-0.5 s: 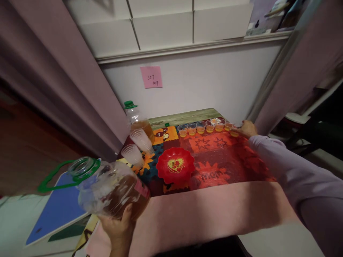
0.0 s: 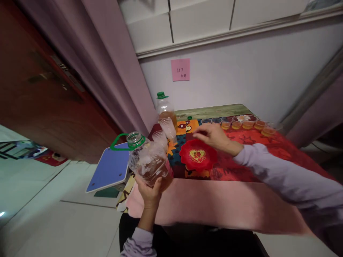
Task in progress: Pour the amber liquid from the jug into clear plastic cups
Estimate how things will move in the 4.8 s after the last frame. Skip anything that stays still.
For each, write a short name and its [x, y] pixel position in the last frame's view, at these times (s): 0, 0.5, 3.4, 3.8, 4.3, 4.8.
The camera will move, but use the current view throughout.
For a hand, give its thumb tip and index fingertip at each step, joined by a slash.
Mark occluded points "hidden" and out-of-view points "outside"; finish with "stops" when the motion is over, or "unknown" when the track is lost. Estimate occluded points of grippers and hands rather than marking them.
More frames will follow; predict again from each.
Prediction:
open plastic jug with green handle: [150, 162] [152, 161] [152, 163] [149, 161] [166, 159] [170, 162]
clear plastic cup: hidden [159, 138] [193, 152] [198, 151] stops
left hand: [159, 176]/[141, 167] [161, 177]/[143, 166] [161, 176]/[142, 167] [161, 174]/[143, 165] [169, 177]/[150, 156] [168, 176]/[155, 156]
right hand: [194, 134]/[192, 135] [161, 143]/[160, 144] [186, 153]/[186, 146] [162, 172]/[164, 159] [165, 179]/[162, 167] [167, 179]/[163, 170]

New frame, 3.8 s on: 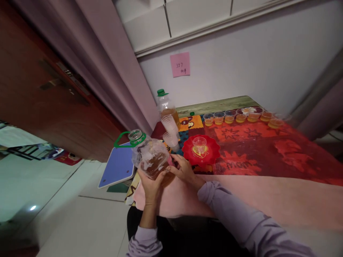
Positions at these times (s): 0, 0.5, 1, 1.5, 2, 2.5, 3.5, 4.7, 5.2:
open plastic jug with green handle: [152, 158] [168, 155] [172, 158] [172, 157] [174, 155] [175, 154] stops
left hand: [164, 170]/[147, 162] [172, 172]/[152, 153] [171, 172]/[158, 153] [170, 171]/[159, 153] [170, 168]/[161, 152] [170, 165]/[161, 152] [170, 164]/[162, 151] stops
right hand: [165, 168]/[167, 156] [168, 174]/[165, 163] [170, 174]/[166, 166] [170, 174]/[165, 168] [172, 171]/[166, 167] [173, 169]/[167, 165] stops

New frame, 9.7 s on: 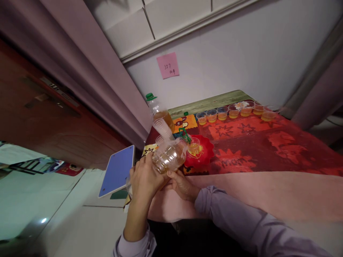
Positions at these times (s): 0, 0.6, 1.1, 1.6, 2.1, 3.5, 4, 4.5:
open plastic jug with green handle: [168, 156] [142, 165] [143, 165] [144, 165] [142, 164] [142, 169] [145, 168] [146, 165]
clear plastic cup: [194, 146] [194, 146] [194, 146] [191, 146] [199, 136] [253, 114] stops
left hand: [164, 169]/[154, 155] [149, 172]/[136, 169] unknown
right hand: [166, 172]/[162, 169] [168, 166]/[166, 167] [164, 177]/[166, 178] [191, 150]/[193, 137] [198, 135]/[203, 129] [246, 114]/[256, 108] [220, 120]/[220, 119] [164, 148]/[162, 144]

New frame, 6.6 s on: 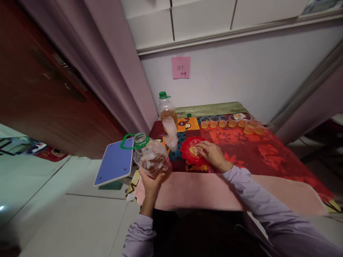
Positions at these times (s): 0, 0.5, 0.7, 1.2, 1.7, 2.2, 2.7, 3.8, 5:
open plastic jug with green handle: [152, 158] [155, 158] [159, 156] [167, 163] [169, 161] [172, 159] [174, 159] stops
left hand: [163, 171]/[146, 162] [164, 168]/[147, 161] [166, 171]/[148, 160] [171, 178]/[155, 162] [170, 175]/[157, 160] [171, 172]/[157, 159] [172, 172]/[159, 157] [175, 170]/[162, 158] [176, 170]/[164, 157]
right hand: [198, 150]/[195, 146] [182, 172]/[182, 165] [174, 178]/[176, 161] [172, 180]/[167, 168] [172, 176]/[167, 169] [174, 174]/[168, 168] [176, 174]/[170, 165] [179, 172]/[171, 165] [179, 171]/[172, 166]

